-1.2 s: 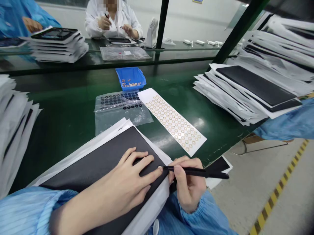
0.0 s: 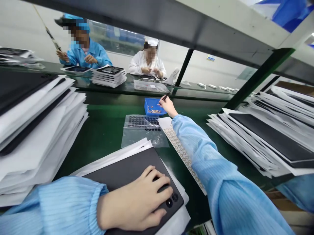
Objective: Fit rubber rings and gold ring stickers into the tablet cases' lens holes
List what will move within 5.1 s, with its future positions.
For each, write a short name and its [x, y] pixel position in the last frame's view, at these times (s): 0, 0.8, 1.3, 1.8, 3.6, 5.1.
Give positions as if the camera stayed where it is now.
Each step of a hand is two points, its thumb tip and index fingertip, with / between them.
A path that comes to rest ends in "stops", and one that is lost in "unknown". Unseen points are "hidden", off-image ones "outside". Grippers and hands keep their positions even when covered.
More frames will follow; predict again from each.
black tweezers: [162, 100] [150, 120] [148, 119] [150, 114] [136, 121] [132, 119]
left hand: [164, 212]/[170, 198] [156, 173]/[159, 162] [144, 146]/[141, 139] [139, 139]/[137, 138] [130, 122]/[130, 124] [130, 123]/[129, 125]
right hand: [161, 100]/[160, 100] [145, 128]/[148, 125] [143, 120]/[145, 121] [145, 117]/[148, 117] [131, 123]/[132, 124] [129, 125]/[129, 129]

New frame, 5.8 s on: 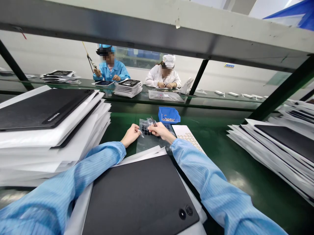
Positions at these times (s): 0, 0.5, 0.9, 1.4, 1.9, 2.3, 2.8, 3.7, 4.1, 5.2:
black tweezers: [155, 124] [191, 174] [207, 201] [204, 201] [205, 199] [219, 197] [209, 192] stops
clear plastic sheet of black rubber rings: [152, 134] [158, 136] stops
left hand: [142, 128]/[141, 128] [147, 132]/[145, 131] [178, 225]/[186, 225] [171, 224]/[187, 225] [172, 221]/[189, 218] [177, 225]/[190, 218] [179, 226]/[188, 219] [177, 227]/[189, 221] [179, 232]/[189, 224] [179, 232]/[189, 223]
right hand: [146, 128]/[149, 131] [181, 185]/[184, 189] [189, 209]/[194, 215] [190, 213]/[194, 214] [189, 202]/[198, 211] [205, 192]/[200, 199] [195, 192]/[198, 199] [193, 196]/[198, 200] stops

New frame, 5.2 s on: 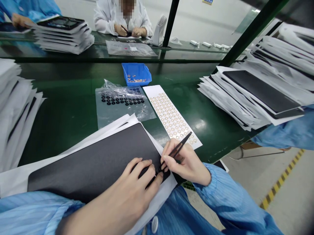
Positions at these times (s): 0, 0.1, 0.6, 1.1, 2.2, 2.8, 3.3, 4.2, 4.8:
black tweezers: [177, 149] [177, 149] [178, 149] [176, 149] [154, 94] [148, 100] [141, 115] [144, 114] [166, 92]
black tablet case on white sleeve: [101, 168] [101, 168] [101, 168] [101, 168] [101, 168] [101, 168] [101, 168] [130, 176] [130, 159]
left hand: [152, 187]/[162, 176] [152, 187]/[161, 176] [152, 189]/[163, 176] [150, 185]/[161, 175] [149, 188]/[163, 179] [135, 152]/[145, 141] [122, 129]/[121, 129] [127, 134]/[123, 134] [97, 134]/[75, 140]
right hand: [162, 157]/[167, 159] [162, 157]/[167, 159] [163, 156]/[167, 159] [163, 161]/[165, 159] [141, 100]/[147, 101] [138, 103]/[144, 111] [131, 123]/[141, 125] [131, 129]/[140, 125] [150, 95]/[155, 99]

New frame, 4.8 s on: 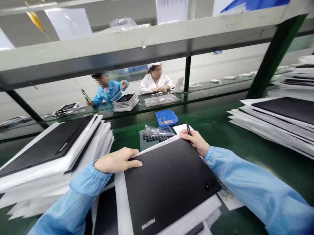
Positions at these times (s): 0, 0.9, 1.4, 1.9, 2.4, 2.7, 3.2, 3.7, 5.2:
black tweezers: [189, 132] [184, 138] [183, 136] [213, 119] [204, 131] [192, 129] [190, 130] [195, 125] [218, 200]
black tablet case on white sleeve: [167, 183] [107, 148] [78, 131] stops
right hand: [177, 135]/[182, 137] [174, 141]/[180, 143] [173, 141]/[178, 143] [203, 107]/[201, 124] [192, 131]/[195, 136] [184, 127]/[183, 130] [184, 128]/[185, 132] [186, 121]/[189, 129] [206, 196]/[208, 209]

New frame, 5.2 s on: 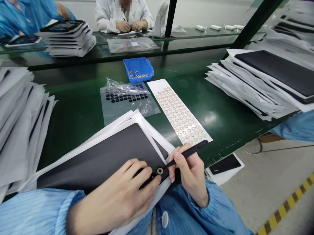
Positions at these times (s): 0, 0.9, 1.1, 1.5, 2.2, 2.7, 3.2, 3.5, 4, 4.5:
black tweezers: [186, 153] [187, 154] [187, 154] [187, 156] [189, 157] [192, 160] [193, 165] [196, 172] [192, 68] [142, 53]
left hand: [156, 190]/[161, 178] [155, 190]/[160, 180] [155, 190]/[161, 179] [156, 190]/[162, 172] [154, 187]/[161, 170] [148, 188]/[163, 173] [154, 186]/[157, 171] [154, 185]/[157, 167] [155, 189]/[157, 170] [157, 170]/[156, 162]
right hand: [176, 152]/[176, 161] [175, 153]/[174, 162] [175, 153]/[174, 162] [176, 154]/[174, 162] [181, 154]/[176, 159] [182, 158]/[178, 162] [181, 161]/[178, 165] [180, 170]/[177, 173] [172, 71]/[178, 81] [132, 53]/[133, 57]

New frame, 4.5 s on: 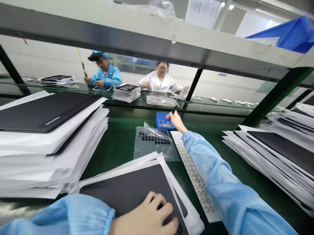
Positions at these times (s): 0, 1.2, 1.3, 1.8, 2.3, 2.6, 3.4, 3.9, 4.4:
black tweezers: [172, 113] [143, 131] [143, 132] [141, 133] [148, 128] [157, 136] [190, 210] [188, 234] outside
left hand: [173, 228]/[174, 216] [139, 134]/[136, 133] [139, 135]/[136, 134] [140, 136]/[137, 135] [140, 136]/[137, 135] [139, 134]/[135, 133] [170, 193]/[165, 200] [170, 195]/[166, 203] [163, 232]/[180, 231]
right hand: [166, 112]/[165, 113] [138, 133]/[141, 135] [138, 133]/[140, 135] [138, 135]/[140, 136] [141, 131]/[145, 135] [150, 143]/[154, 147] [185, 228]/[185, 232] [191, 234]/outside [206, 214]/[197, 227]

